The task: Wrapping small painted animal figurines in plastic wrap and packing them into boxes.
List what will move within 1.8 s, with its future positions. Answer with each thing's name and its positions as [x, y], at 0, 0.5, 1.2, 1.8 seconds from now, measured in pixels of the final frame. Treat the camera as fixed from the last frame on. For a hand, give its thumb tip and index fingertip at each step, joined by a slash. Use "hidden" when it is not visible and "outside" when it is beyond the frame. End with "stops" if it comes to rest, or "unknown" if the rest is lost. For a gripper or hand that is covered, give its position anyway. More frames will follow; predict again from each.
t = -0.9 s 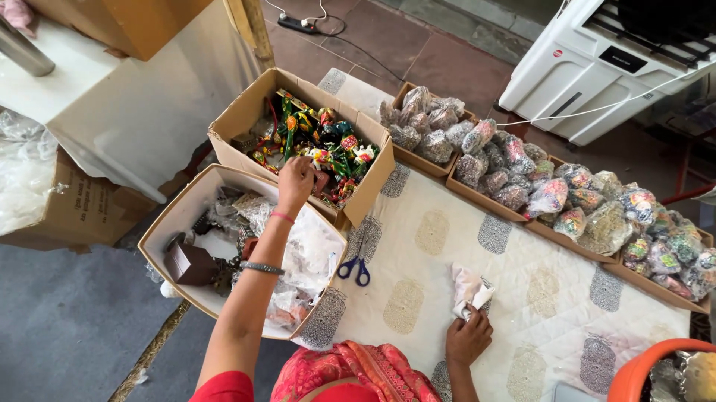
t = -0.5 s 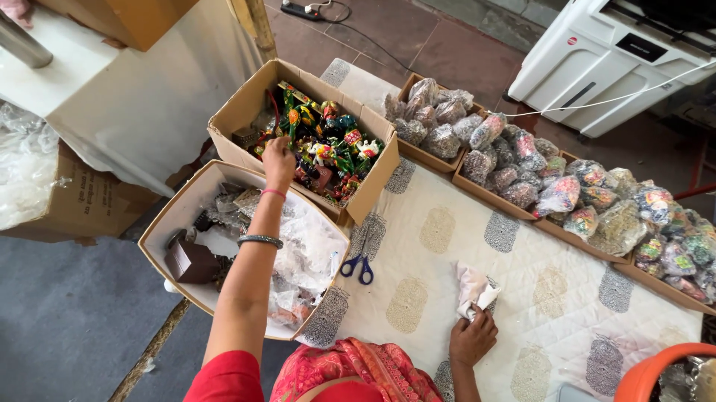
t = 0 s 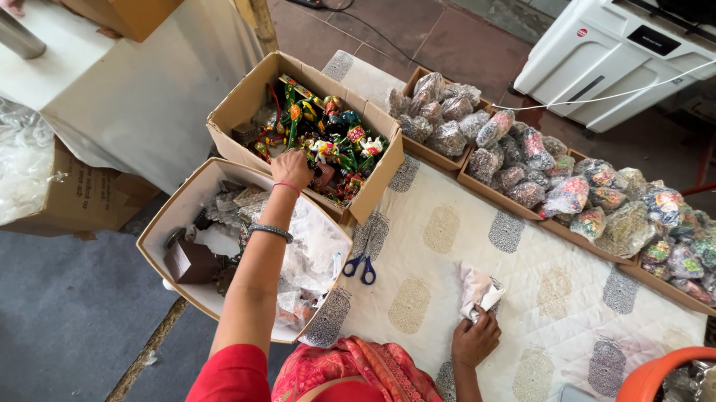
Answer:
red and yellow painted figurine: [332, 105] [332, 105] [331, 104] [324, 129]
left hand: [308, 170]/[301, 162] [304, 153]/[302, 146] [348, 138]/[341, 108] [326, 147]/[324, 135]

